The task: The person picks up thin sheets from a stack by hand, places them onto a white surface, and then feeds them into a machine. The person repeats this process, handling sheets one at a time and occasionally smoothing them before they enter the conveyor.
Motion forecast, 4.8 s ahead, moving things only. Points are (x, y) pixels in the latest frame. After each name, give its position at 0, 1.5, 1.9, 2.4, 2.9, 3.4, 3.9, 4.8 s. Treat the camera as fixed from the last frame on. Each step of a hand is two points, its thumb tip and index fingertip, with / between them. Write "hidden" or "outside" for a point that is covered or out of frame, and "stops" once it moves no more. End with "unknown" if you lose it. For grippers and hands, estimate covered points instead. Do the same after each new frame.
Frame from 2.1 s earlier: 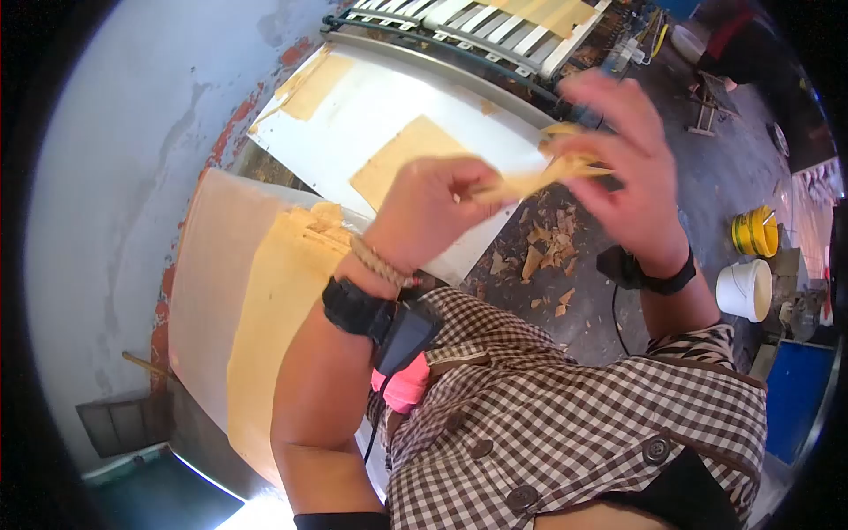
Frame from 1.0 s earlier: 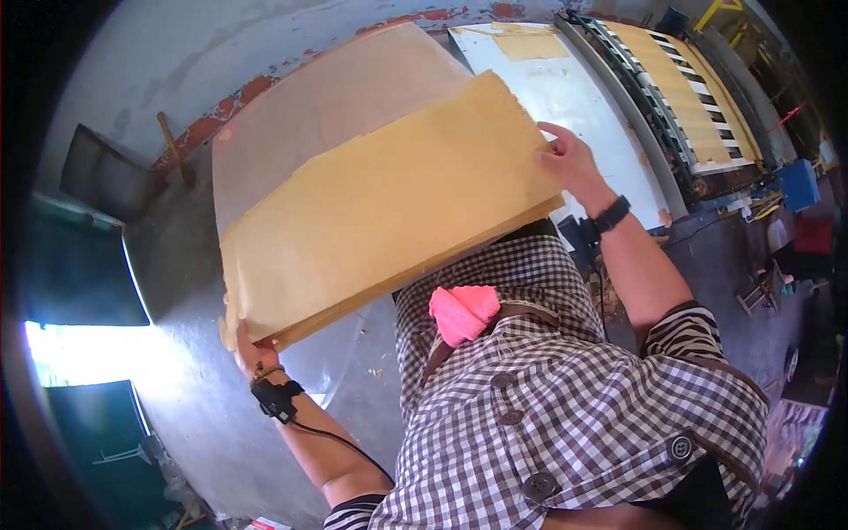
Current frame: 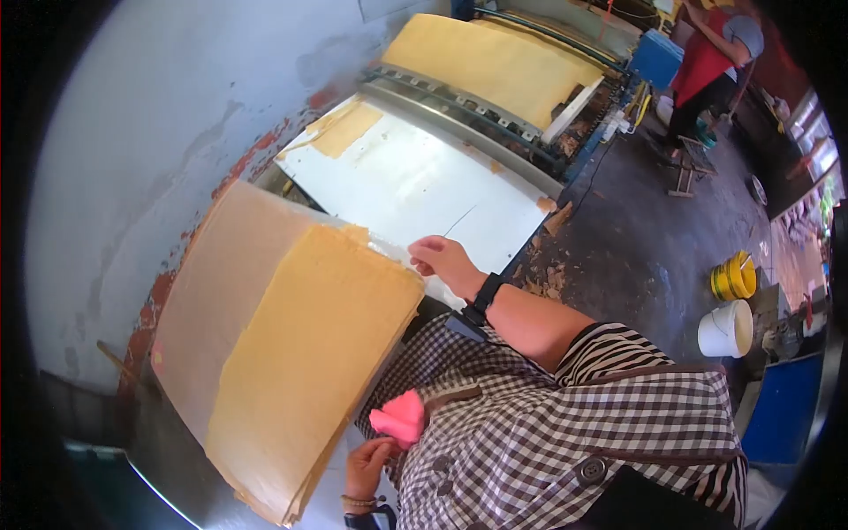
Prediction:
thin yellow sheet: (484, 66) (402, 229) (429, 151) (468, 195) (373, 144) (318, 256) (335, 515) (325, 489)
left hand: (379, 446)/(385, 444) (438, 283)/(455, 263) (349, 51)/(376, 29) (383, 123)/(408, 107) (399, 272)/(386, 248) (154, 450)/(139, 422) outside outside
right hand: (414, 246)/(410, 247) (501, 298)/(479, 282) (498, 277)/(511, 256) (589, 154)/(595, 100) outside (530, 49)/(503, 45) (322, 503)/(323, 494) (331, 466)/(338, 460)

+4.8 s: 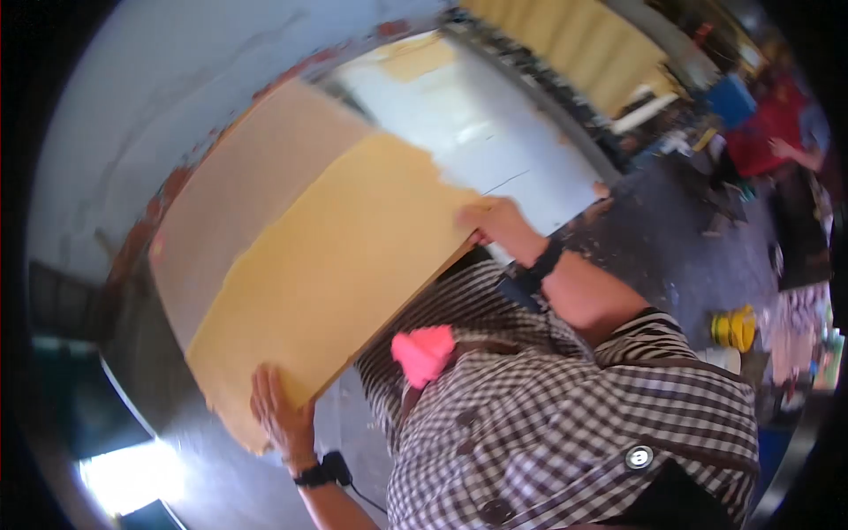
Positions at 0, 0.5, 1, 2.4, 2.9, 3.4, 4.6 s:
thin yellow sheet: (331, 278) (347, 240) (347, 240) hidden hidden hidden hidden
thin yellow sheet: (576, 46) (532, 72) (604, 76) (632, 62) (638, 52) (590, 59) (689, 54)
left hand: (316, 386)/(274, 359) (342, 372)/(303, 327) (560, 147)/(563, 106) (311, 96)/(290, 105) (301, 105)/(277, 114) (229, 154)/(210, 173) (515, 171)/(516, 165)
right hand: (480, 197)/(477, 204) (570, 132)/(557, 141) (604, 131)/(598, 134) (623, 116)/(619, 127) (621, 120)/(624, 88) (599, 149)/(598, 106) (659, 162)/(624, 149)

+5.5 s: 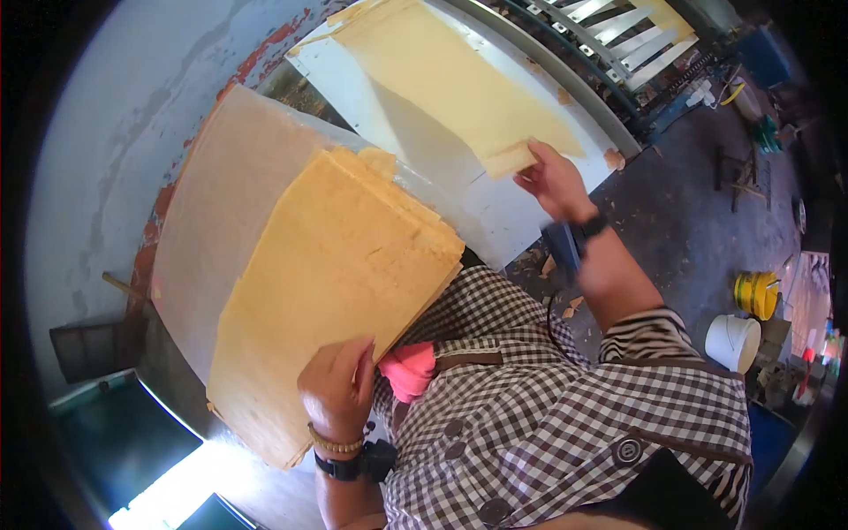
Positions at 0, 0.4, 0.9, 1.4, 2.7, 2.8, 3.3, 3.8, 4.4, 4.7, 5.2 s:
thin yellow sheet: (450, 86) (626, 112) (660, 99) hidden (632, 518) (624, 516) (642, 508) stops
thin yellow sheet: hidden hidden hidden hidden outside outside outside outside (485, 509) outside outside
left hand: (365, 347)/(363, 337) (473, 187)/(455, 142) (468, 239)/(463, 228) (154, 403)/(142, 394) (678, 485)/(654, 513) (674, 484)/(650, 512) (700, 468)/(679, 498) (703, 482)/(693, 491) (663, 505)/(644, 518) (628, 524)/outside outside
right hand: (534, 140)/(518, 144) (792, 137)/(765, 90) unknown

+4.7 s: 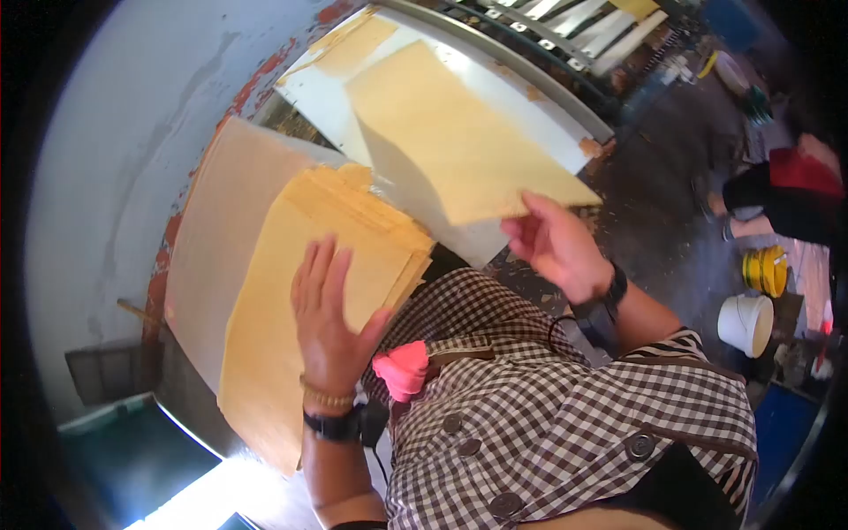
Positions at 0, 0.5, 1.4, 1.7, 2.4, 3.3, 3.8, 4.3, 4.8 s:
thin yellow sheet: (457, 139) (380, 107) (337, 260) (340, 255) (338, 268) stops
thin yellow sheet: hidden hidden outside outside outside outside outside (546, 76) (549, 142)
left hand: (377, 305)/(350, 248) (271, 138)/(274, 109) (211, 373)/(216, 378) (213, 383)/(222, 392) (394, 377)/(393, 369) (384, 370)/(384, 366) (389, 361)/(387, 354) (396, 365)/(393, 358) (427, 256)/(437, 194)
right hand: (532, 191)/(516, 196) (518, 231)/(507, 219) (464, 187)/(471, 161) (451, 186)/(459, 150) (555, 192)/(533, 200) (555, 210)/(530, 217) (592, 172)/(547, 173) (545, 151)/(535, 162) (542, 255)/(529, 263)

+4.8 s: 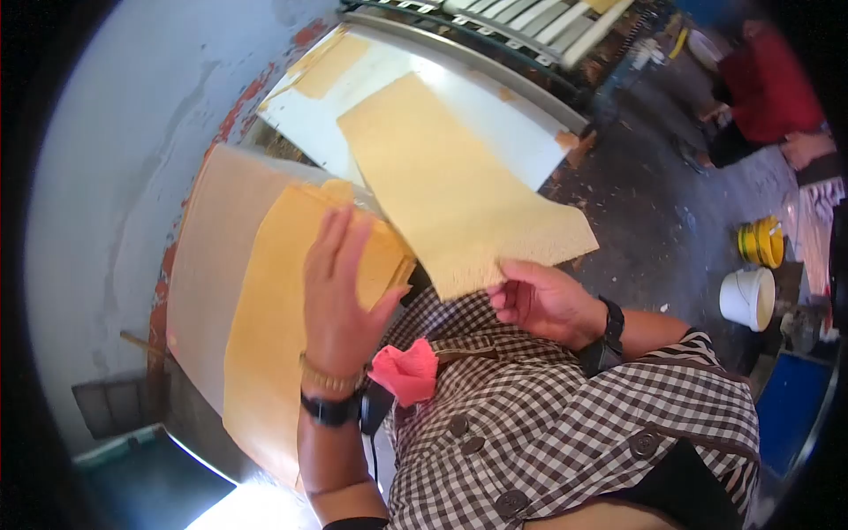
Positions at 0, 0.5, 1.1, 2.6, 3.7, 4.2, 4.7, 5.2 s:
thin yellow sheet: (450, 185) (683, 144) (753, 122) (350, 306) (334, 295) stops
left hand: (390, 285)/(380, 230) (563, 198)/(568, 180) (530, 207)/(519, 197) (326, 358)/(288, 347) (388, 354)/(384, 342) (375, 332)/(392, 308) (365, 313)/(387, 296) (374, 317)/(389, 304)
right hand: (508, 256)/(496, 267) (631, 201)/(640, 174) unknown

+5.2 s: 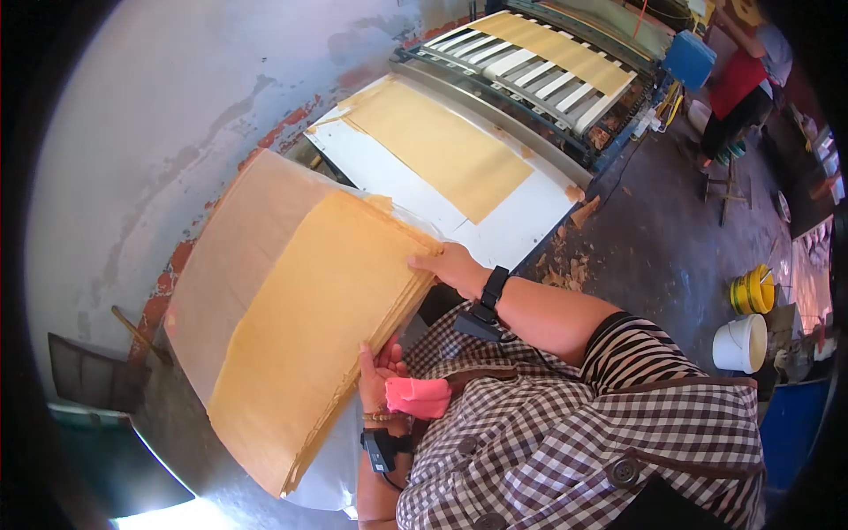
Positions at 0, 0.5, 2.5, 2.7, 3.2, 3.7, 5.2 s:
thin yellow sheet: (437, 146) (437, 146) (323, 269) (333, 292) (334, 310) (351, 286) (351, 286)
thin yellow sheet: hidden hidden (511, 161) (511, 161) (511, 161) (511, 161) (493, 137)
left hand: (362, 343)/(378, 335) (393, 378)/(399, 367) (162, 359)/(168, 350) (206, 398)/(213, 396) (201, 409)/(198, 413) (274, 388)/(272, 378) (341, 370)/(349, 350)
right hand: (410, 258)/(416, 259) (456, 242)/(450, 245) (493, 248)/(482, 244) (454, 242)/(456, 239) (462, 259)/(473, 242) (569, 248)/(561, 258) (554, 204)/(555, 198)

